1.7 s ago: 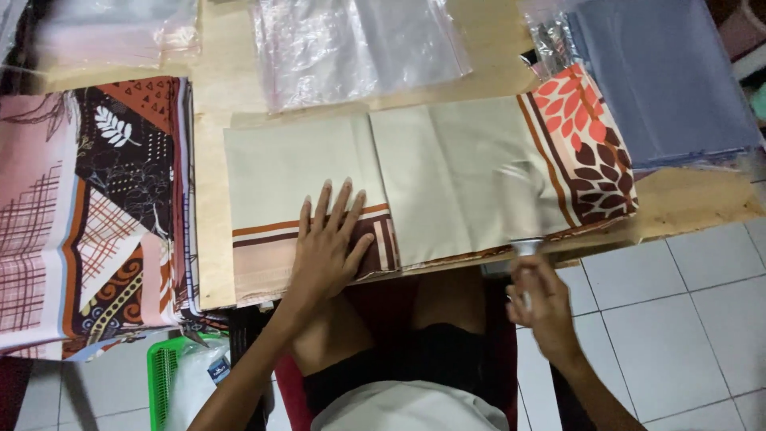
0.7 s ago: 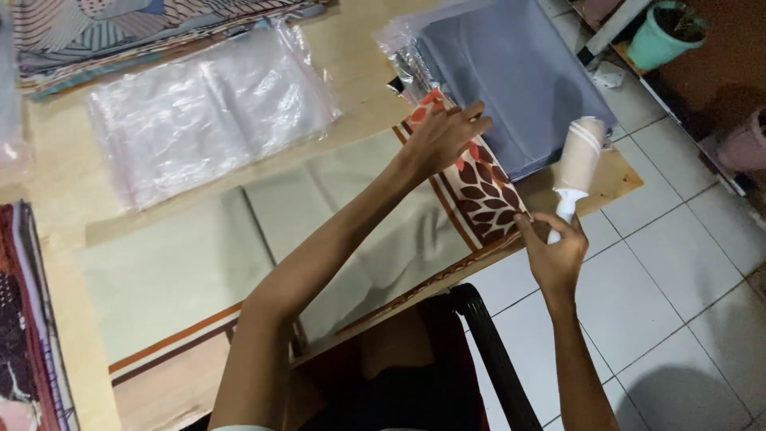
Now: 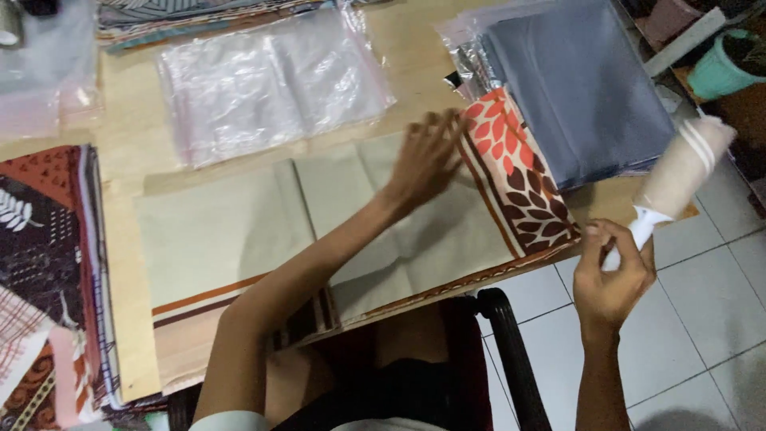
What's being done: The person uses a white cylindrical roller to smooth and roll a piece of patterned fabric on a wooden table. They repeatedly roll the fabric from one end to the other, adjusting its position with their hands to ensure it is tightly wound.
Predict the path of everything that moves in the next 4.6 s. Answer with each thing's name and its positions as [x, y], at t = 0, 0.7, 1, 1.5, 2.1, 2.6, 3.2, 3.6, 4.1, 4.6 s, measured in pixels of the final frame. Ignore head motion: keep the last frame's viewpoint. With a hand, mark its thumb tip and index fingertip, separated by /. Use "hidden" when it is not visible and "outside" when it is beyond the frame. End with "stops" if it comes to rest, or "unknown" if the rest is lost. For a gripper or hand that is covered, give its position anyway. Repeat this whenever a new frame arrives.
white lint roller: [673, 186] [321, 204] [306, 209] [351, 201] [399, 216] [415, 269] [263, 257] [186, 259] [149, 169] [211, 222]
left hand: [466, 154]/[468, 119] [276, 214]/[256, 182] [266, 245]/[249, 208] [269, 241]/[253, 204] [296, 282]/[278, 228] [334, 339]/[304, 261] [328, 387]/[336, 321] [263, 367]/[266, 308] [247, 354]/[250, 301] [185, 224]/[166, 190]
right hand: [596, 229]/[593, 223] [345, 252]/[324, 246] [325, 253]/[319, 255] [363, 244]/[352, 243] [407, 267]/[403, 258] [421, 324]/[411, 312] [313, 265]/[300, 244] [228, 244]/[209, 235] [201, 187]/[187, 166] [244, 254]/[243, 263]

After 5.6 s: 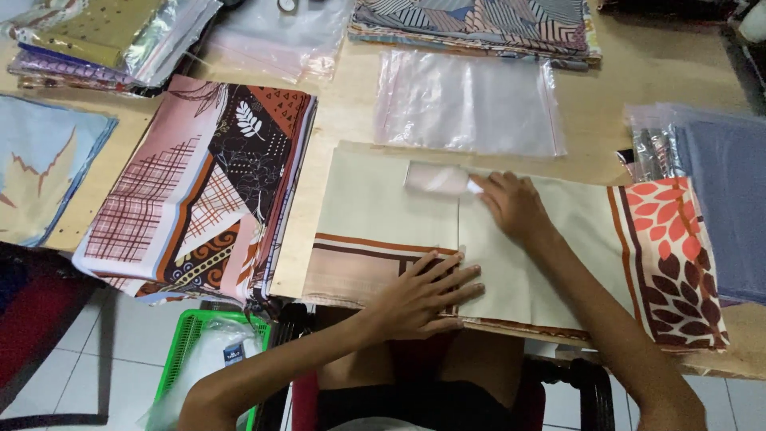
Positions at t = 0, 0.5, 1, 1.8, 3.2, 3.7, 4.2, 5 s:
white lint roller: [448, 181] [452, 156] [442, 173] [353, 155] [400, 267] [385, 289] [546, 321] [602, 335]
left hand: [466, 329]/[485, 289] [465, 336]/[487, 295] [463, 338]/[487, 297] [392, 293]/[400, 255] [349, 202]/[358, 192] [371, 259]/[378, 240] [387, 274]/[389, 247] [402, 286]/[405, 239]
right hand: [481, 193]/[471, 176] [483, 172]/[476, 156] [473, 189]/[467, 176] [384, 166]/[375, 156] [414, 326]/[403, 310] [381, 330]/[370, 335] [540, 353]/[521, 354] [590, 369]/[570, 365]

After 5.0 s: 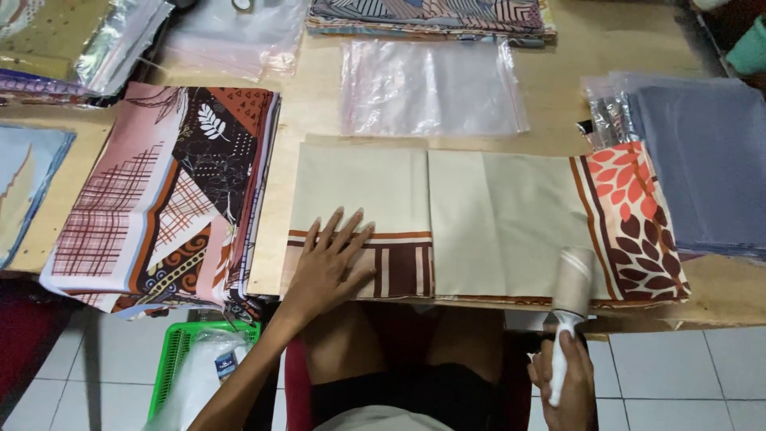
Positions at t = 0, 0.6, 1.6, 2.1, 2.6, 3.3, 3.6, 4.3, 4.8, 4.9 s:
white lint roller: [570, 297] [436, 179] [539, 208] [447, 232] [574, 241] [589, 281] [441, 271] [514, 224] [518, 179] [545, 178]
left hand: [375, 270]/[374, 224] [413, 172]/[411, 165] [415, 177]/[410, 167] stops
right hand: [561, 330]/[543, 329] [438, 206]/[432, 207] [530, 239]/[526, 235] [451, 271]/[442, 263] [560, 275]/[551, 271] [571, 310]/[562, 307] [442, 311]/[432, 308] [507, 262]/[492, 253] [511, 205]/[505, 204] [534, 210]/[527, 209]

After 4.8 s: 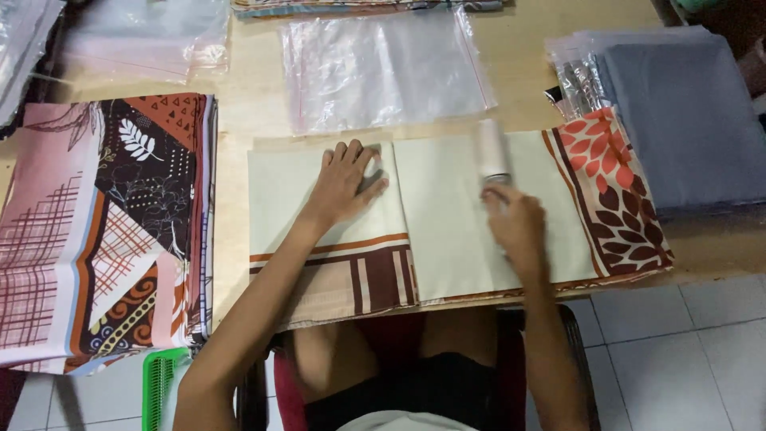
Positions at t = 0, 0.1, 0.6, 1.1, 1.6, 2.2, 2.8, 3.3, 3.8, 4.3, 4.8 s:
white lint roller: [494, 165] [522, 161] [431, 183] [489, 158] [531, 152] [474, 160] [453, 171] [451, 208] [565, 208] [529, 240] [455, 274]
right hand: [490, 195]/[484, 193] [514, 196]/[506, 196] [439, 217]/[431, 212] [485, 194]/[475, 190] [521, 179]/[512, 180] [473, 195]/[466, 190] [458, 202]/[448, 195] [452, 251]/[446, 246] [551, 242]/[540, 240] [520, 280]/[515, 269] [461, 320]/[451, 307]

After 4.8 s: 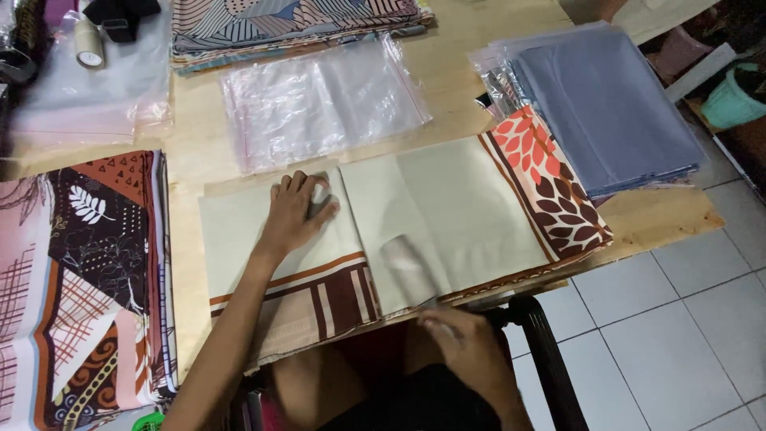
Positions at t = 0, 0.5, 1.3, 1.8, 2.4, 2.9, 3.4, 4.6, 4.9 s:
white lint roller: [414, 283] [468, 271] [410, 250] [400, 184] [370, 191] [477, 165] [425, 182] [469, 172] [452, 170]
left hand: [335, 203]/[327, 191] [335, 203]/[328, 189] [335, 203]/[328, 192] [336, 204]/[331, 184] [336, 202]/[331, 181] [337, 204]/[333, 182] [337, 204]/[332, 182] [378, 308]/[382, 306] [374, 320]/[393, 306]
right hand: [426, 326]/[416, 315] [467, 317]/[458, 306] [417, 296]/[408, 286] [407, 216]/[401, 212] [382, 223]/[372, 221] [474, 192]/[465, 193] [428, 211]/[426, 206] [469, 206]/[457, 202] [454, 209]/[455, 201]

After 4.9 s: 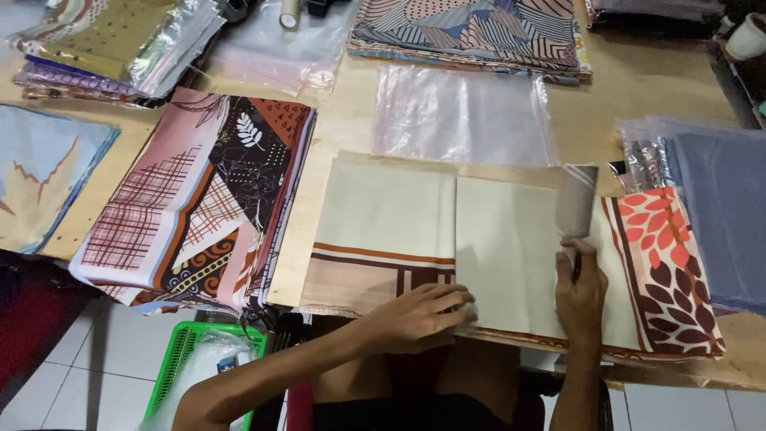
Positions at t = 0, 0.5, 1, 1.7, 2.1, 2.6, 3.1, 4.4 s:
white lint roller: [574, 217] [432, 223] [435, 189] [432, 183] [439, 211] [443, 168] [348, 223] [389, 191]
left hand: [449, 322]/[473, 316] [454, 336]/[479, 304] [448, 335]/[480, 304] [453, 334]/[481, 304] [451, 333]/[480, 304] [456, 347]/[482, 306] [395, 295]/[412, 268] [378, 178]/[365, 157]
right hand: [562, 254]/[565, 247] [466, 236]/[457, 220] [465, 202]/[459, 185] [461, 196]/[455, 179] [474, 222]/[465, 206] [470, 183]/[466, 169] [378, 221]/[372, 215] [397, 225]/[389, 228]

